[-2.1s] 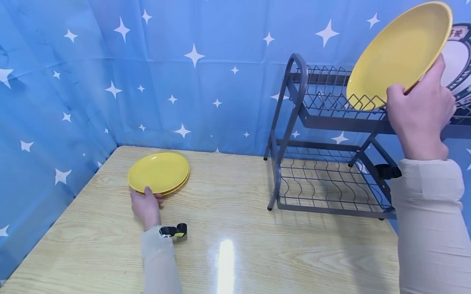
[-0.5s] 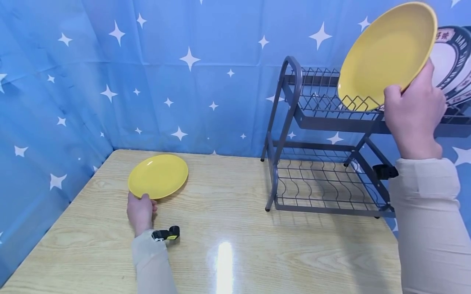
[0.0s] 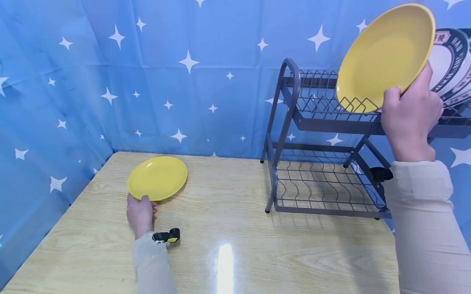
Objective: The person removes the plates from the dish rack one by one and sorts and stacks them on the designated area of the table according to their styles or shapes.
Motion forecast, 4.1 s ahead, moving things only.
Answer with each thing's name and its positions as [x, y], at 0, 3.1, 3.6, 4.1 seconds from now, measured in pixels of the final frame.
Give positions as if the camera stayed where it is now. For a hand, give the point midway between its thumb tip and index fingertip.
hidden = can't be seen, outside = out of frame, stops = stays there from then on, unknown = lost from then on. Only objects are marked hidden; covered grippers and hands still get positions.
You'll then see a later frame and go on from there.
yellow plate: [385, 59] [361, 131] [339, 138] [303, 145]
left hand: [145, 195] [153, 168] [160, 166] [172, 164]
right hand: [419, 72] [384, 175] [364, 179] [335, 181]

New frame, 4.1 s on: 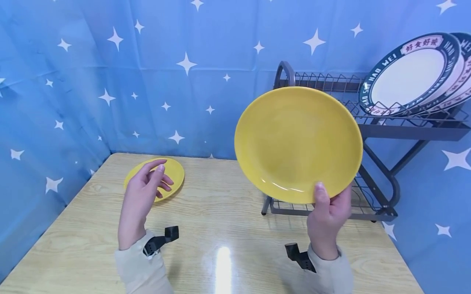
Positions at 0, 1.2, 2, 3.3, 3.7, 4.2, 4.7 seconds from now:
yellow plate: [298, 145] [252, 163] [242, 175] [234, 177] [228, 177] [214, 170] [193, 163]
left hand: [170, 164] [203, 164] [208, 168] [202, 167] [195, 164] [182, 160] [160, 161]
right hand: [329, 179] [292, 183] [287, 181] [280, 175] [275, 176] [280, 176] [298, 170]

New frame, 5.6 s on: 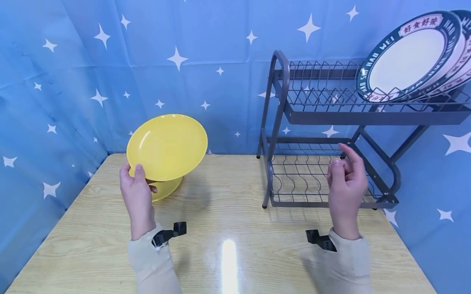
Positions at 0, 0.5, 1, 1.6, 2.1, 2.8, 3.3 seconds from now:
yellow plate: [167, 148] [155, 153] [155, 163] [150, 170] [144, 174] [147, 176] [149, 176]
left hand: [141, 163] [141, 171] [144, 180] [139, 188] stops
right hand: [346, 153] [381, 137] [423, 119] [469, 85] [461, 69] [454, 52] [440, 54]

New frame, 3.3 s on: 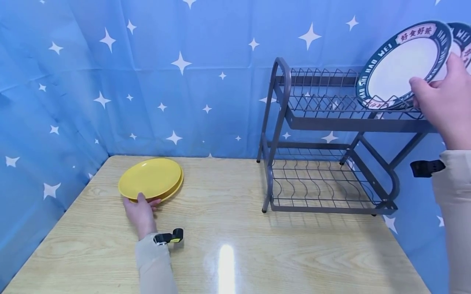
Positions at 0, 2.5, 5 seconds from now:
white plate with green lettered rim: [403, 68] [405, 66] [397, 98]
left hand: [138, 192] [141, 197] [163, 165]
right hand: [436, 63] [435, 69] [412, 136]

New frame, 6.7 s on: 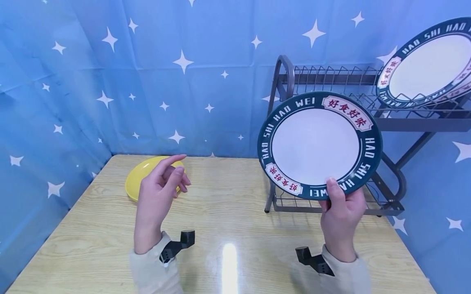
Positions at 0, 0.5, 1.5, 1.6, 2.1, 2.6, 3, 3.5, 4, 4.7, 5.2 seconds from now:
white plate with green lettered rim: [317, 146] [295, 153] [260, 169] [256, 172] [252, 172] [251, 172] [249, 170] [243, 170] [229, 167] [218, 168] [215, 171]
left hand: [189, 163] [201, 164] [219, 169] [221, 172] [221, 174] [221, 173] [218, 170] [215, 168] [203, 165] [196, 166] [196, 169]
right hand: [342, 174] [323, 180] [295, 186] [293, 186] [286, 186] [285, 185] [282, 183] [284, 180] [291, 176] [321, 168] [350, 166]

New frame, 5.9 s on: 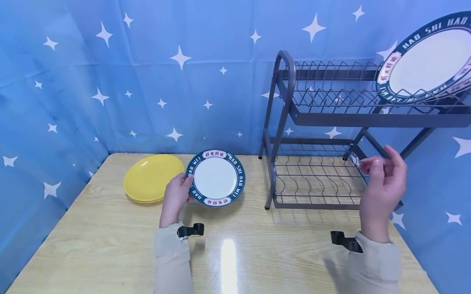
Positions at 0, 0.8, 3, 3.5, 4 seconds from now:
white plate with green lettered rim: [215, 178] [216, 183] [216, 187] stops
white plate with green lettered rim: [430, 60] [430, 60] [432, 61] [443, 59] [455, 58]
left hand: [197, 176] [199, 181] [202, 189] [200, 188] [198, 188]
right hand: [390, 154] [460, 102] outside unknown

